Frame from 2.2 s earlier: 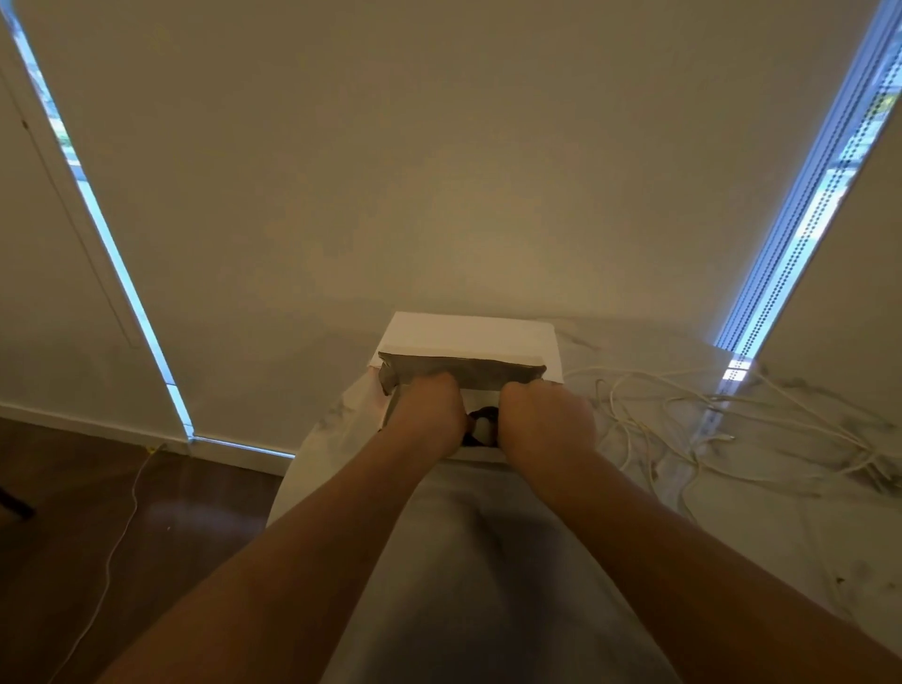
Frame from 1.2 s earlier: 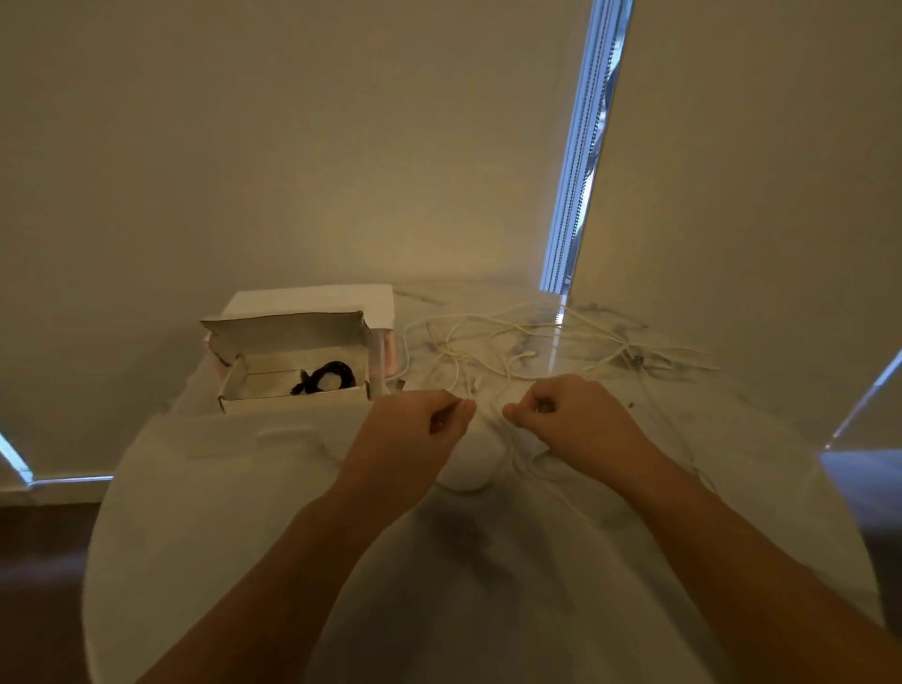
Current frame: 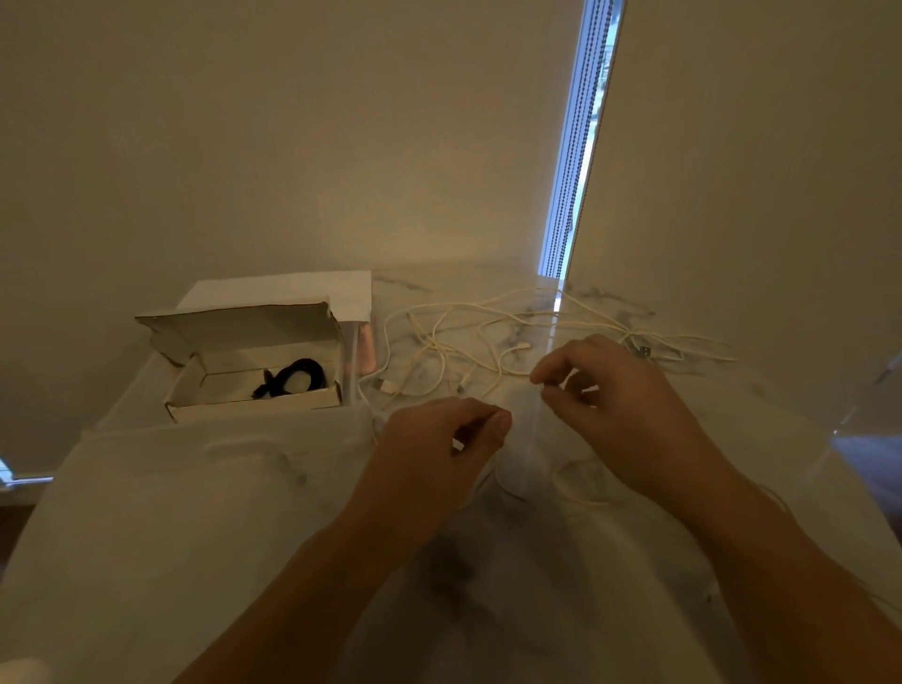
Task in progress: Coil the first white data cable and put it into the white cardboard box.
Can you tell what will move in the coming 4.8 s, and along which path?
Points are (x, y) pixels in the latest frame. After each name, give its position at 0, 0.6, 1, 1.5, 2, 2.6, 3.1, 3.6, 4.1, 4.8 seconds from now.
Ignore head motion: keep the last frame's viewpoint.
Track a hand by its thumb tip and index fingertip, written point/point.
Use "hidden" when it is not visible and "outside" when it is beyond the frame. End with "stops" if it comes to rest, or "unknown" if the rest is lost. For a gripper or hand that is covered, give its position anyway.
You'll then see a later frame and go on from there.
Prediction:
white data cable: (505, 402) (478, 403) (485, 375) (470, 353) (409, 377) (429, 412) (491, 384) (443, 343) (384, 368) (463, 419)
left hand: (503, 416)/(512, 412) (468, 373)/(499, 398) (455, 376)/(493, 395) (400, 337)/(442, 321) (351, 327)/(365, 301) (400, 361)/(418, 336) (464, 384)/(503, 411) (396, 341)/(438, 325) (359, 340)/(374, 321) (442, 400)/(460, 441)
right hand: (549, 390)/(536, 381) (489, 420)/(477, 405) (517, 388)/(495, 372) (489, 399)/(470, 394) (447, 442)/(422, 404) (459, 424)/(439, 429) (525, 363)/(508, 367) (487, 391)/(469, 364) (421, 471)/(403, 420) (477, 419)/(481, 419)

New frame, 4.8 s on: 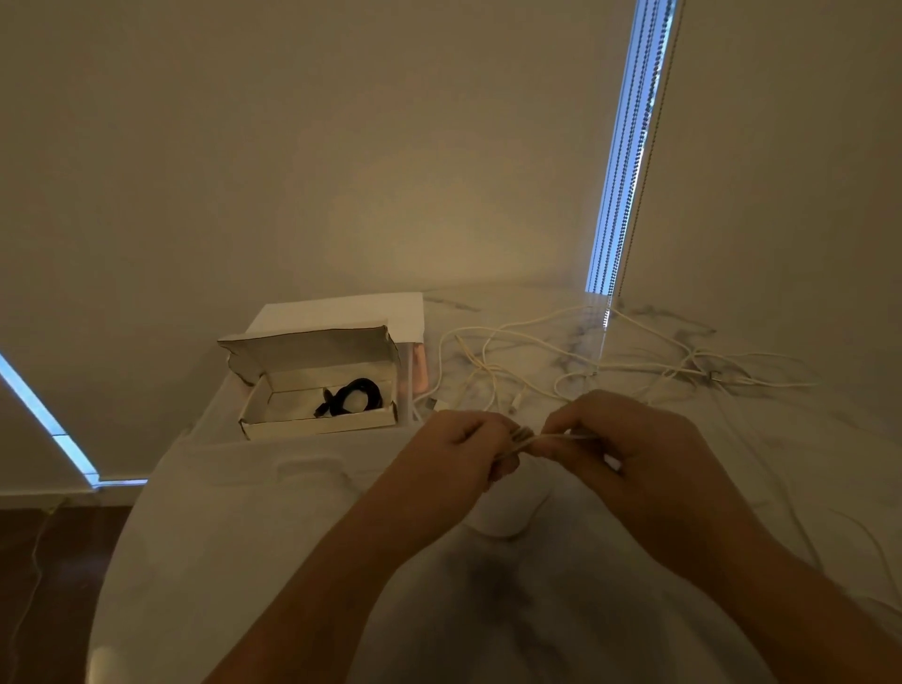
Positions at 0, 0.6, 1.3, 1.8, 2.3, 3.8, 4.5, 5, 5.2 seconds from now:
white data cable: (521, 441) (513, 415) (417, 387) (449, 390) (515, 430) (434, 375) (517, 439) (520, 440) (503, 406)
left hand: (505, 424)/(522, 465) (492, 385)/(539, 408) (385, 342)/(410, 323) (446, 373)/(472, 391) (508, 419)/(521, 457) (419, 357)/(435, 335) (506, 421)/(503, 465) (509, 398)/(543, 429) (466, 365)/(521, 384)
right hand: (543, 445)/(546, 444) (557, 416)/(533, 373) (498, 476)/(479, 462) (492, 489)/(495, 504) (544, 424)/(536, 437) (494, 490)/(483, 482) (542, 436)/(532, 437) (566, 407)/(550, 399) (563, 403)/(538, 385)

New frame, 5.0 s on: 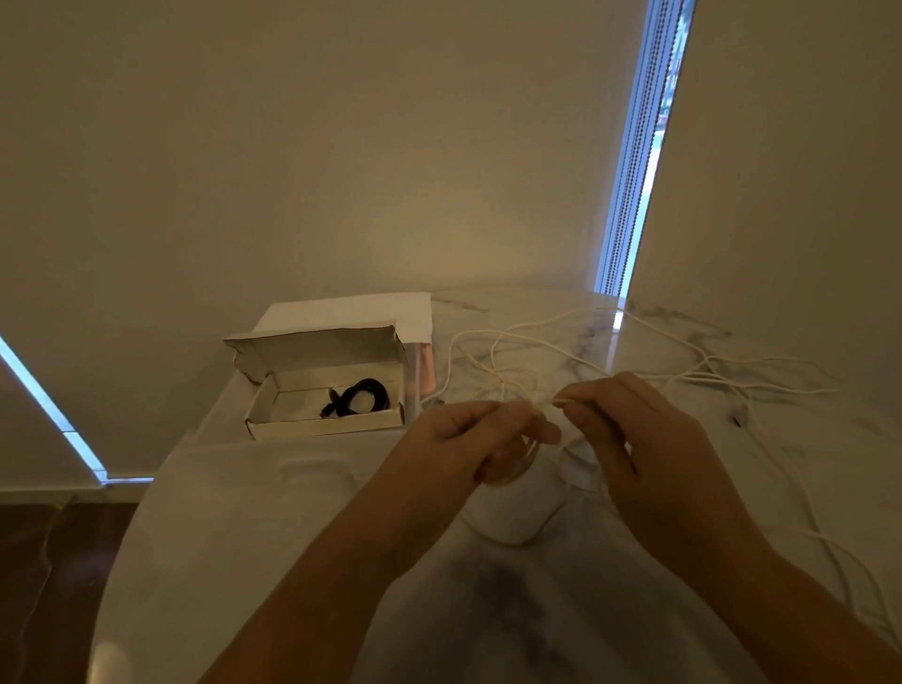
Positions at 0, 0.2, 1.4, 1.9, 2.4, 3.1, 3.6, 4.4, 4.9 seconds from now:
white data cable: (528, 444) (511, 409) (423, 372) (494, 394) (511, 445) (537, 423) (509, 408) (489, 385) (475, 379)
left hand: (517, 401)/(552, 433) (474, 367)/(530, 387) (400, 341)/(424, 318) (495, 400)/(513, 423) (546, 447)/(525, 472) (529, 398)/(545, 438) (480, 365)/(521, 387) (442, 346)/(487, 338) (433, 343)/(478, 334)
right hand: (576, 410)/(559, 402) (573, 407)/(547, 387) (514, 475)/(489, 444) (507, 481)/(500, 486) (558, 447)/(549, 441) (563, 417)/(558, 416) (561, 410)/(557, 411) (567, 432)/(537, 397) (540, 447)/(535, 435)

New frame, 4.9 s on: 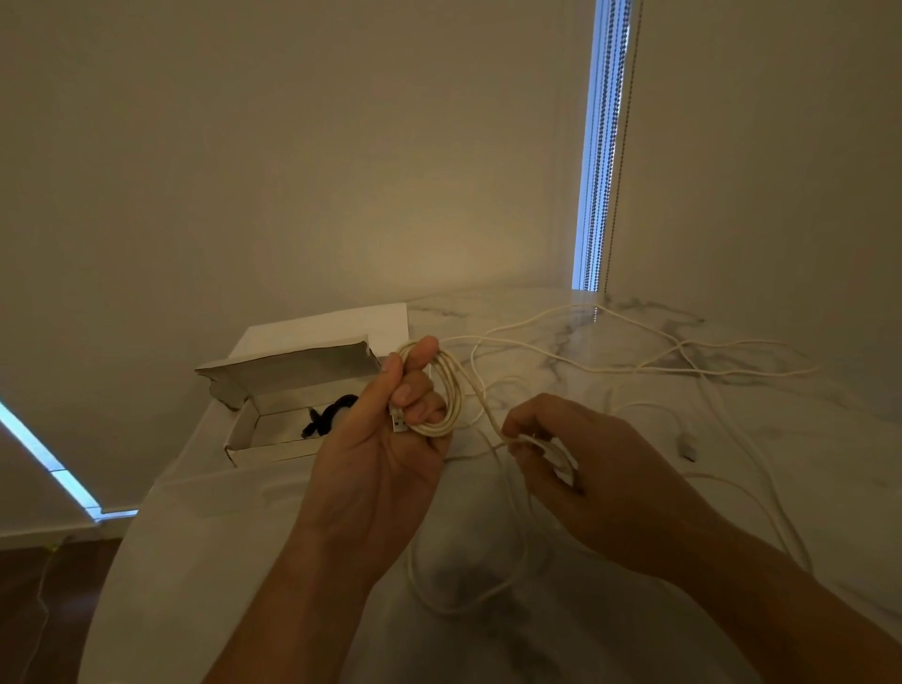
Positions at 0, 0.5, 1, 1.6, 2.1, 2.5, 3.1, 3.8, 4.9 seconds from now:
white data cable: (443, 391) (380, 355) (409, 292) (413, 321) (469, 366) (515, 421) (527, 417) (433, 326) (507, 410)
left hand: (399, 358)/(441, 346) (322, 327)/(365, 303) (372, 269)/(407, 256) (403, 300)/(415, 291) (469, 346)/(493, 364) (514, 388)/(540, 424) (519, 364)/(559, 402) (397, 304)/(445, 291) (513, 377)/(521, 431)
right hand: (512, 452)/(505, 440) (519, 433)/(526, 436) (532, 434)/(533, 435) (508, 468)/(481, 444) (499, 462)/(474, 458) (568, 385)/(548, 390) (592, 363)/(583, 351) (539, 413)/(517, 371) (549, 399)/(540, 406)

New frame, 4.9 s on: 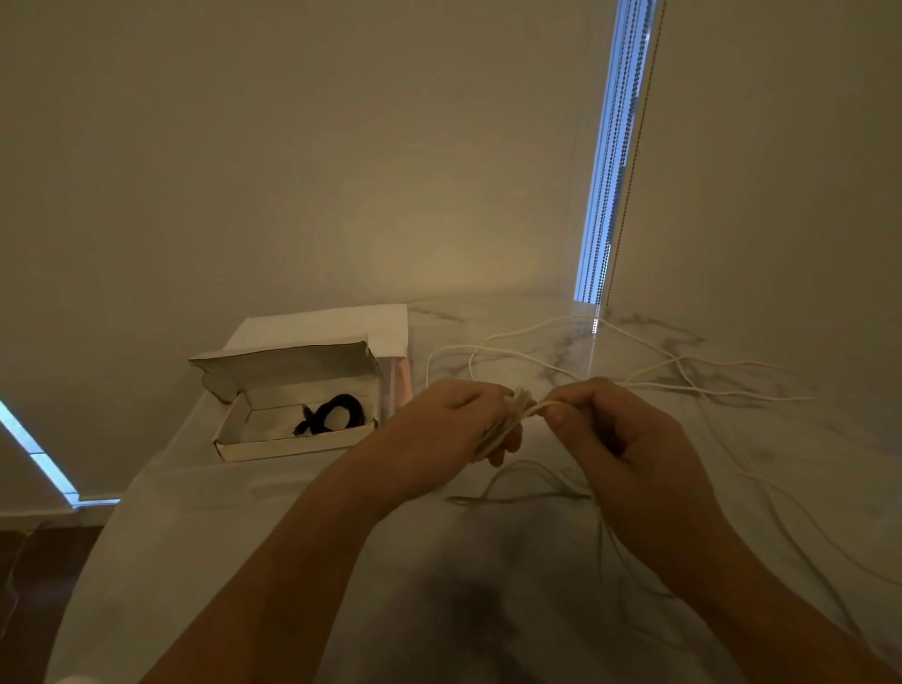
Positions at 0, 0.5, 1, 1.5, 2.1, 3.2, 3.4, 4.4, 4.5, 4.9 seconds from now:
white data cable: (507, 420) (498, 429) (465, 334) (414, 320) (484, 384) (479, 367) (454, 339) (482, 377) (490, 393) (499, 437)
left hand: (514, 387)/(520, 442) (510, 377)/(536, 414) (428, 300)/(480, 296) (396, 302)/(418, 283) (484, 375)/(497, 410) (456, 317)/(496, 337) (418, 301)/(456, 305) (490, 367)/(511, 372) (498, 378)/(516, 390) (530, 424)/(518, 464)
right hand: (552, 412)/(542, 419) (554, 406)/(534, 403) (542, 416)/(519, 398) (508, 459)/(494, 424) (511, 452)/(493, 435) (562, 398)/(539, 364) (539, 423)/(516, 414) (502, 462)/(488, 467) (516, 440)/(504, 446) (542, 427)/(546, 417)

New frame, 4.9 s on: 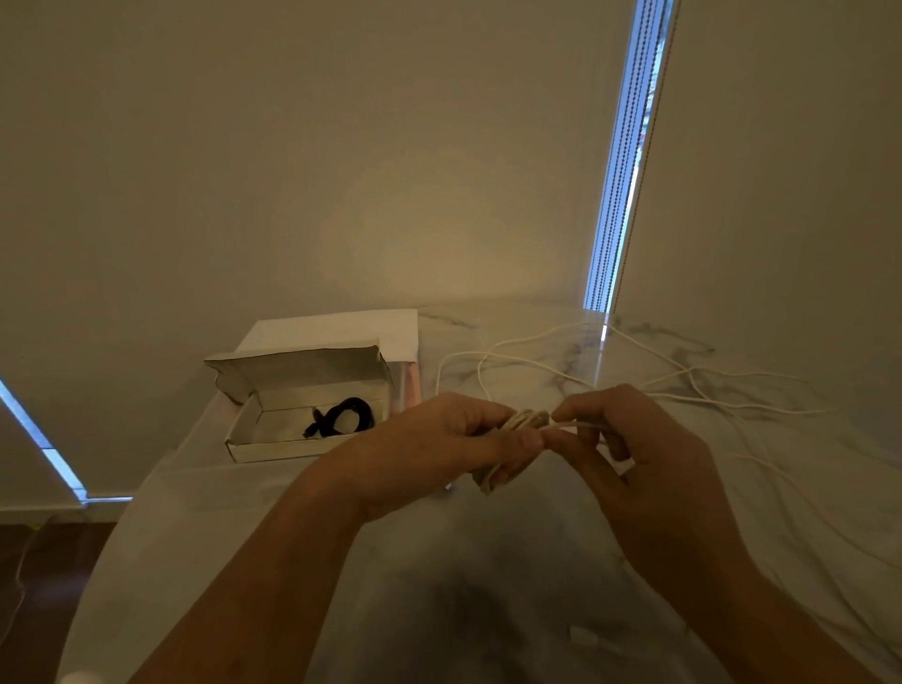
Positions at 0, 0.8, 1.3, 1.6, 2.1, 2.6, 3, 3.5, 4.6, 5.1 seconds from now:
white data cable: (510, 444) (468, 369) (425, 334) (434, 339) (485, 382) (514, 429) (476, 407) (498, 406) (542, 439) (540, 439)
left hand: (542, 432)/(528, 471) (450, 330)/(477, 349) (397, 305)/(427, 298) (406, 308)/(443, 304) (483, 371)/(505, 364) (524, 460)/(531, 459) (493, 422)/(505, 409) (508, 420)/(526, 409) (527, 421)/(545, 438) (521, 417)/(538, 400)
right hand: (554, 435)/(558, 425) (573, 414)/(558, 417) (569, 412)/(549, 394) (514, 468)/(505, 447) (516, 477)/(501, 468) (543, 449)/(555, 439) (581, 421)/(555, 408) (617, 415)/(600, 399) (579, 414)/(567, 409) (578, 417)/(549, 424)

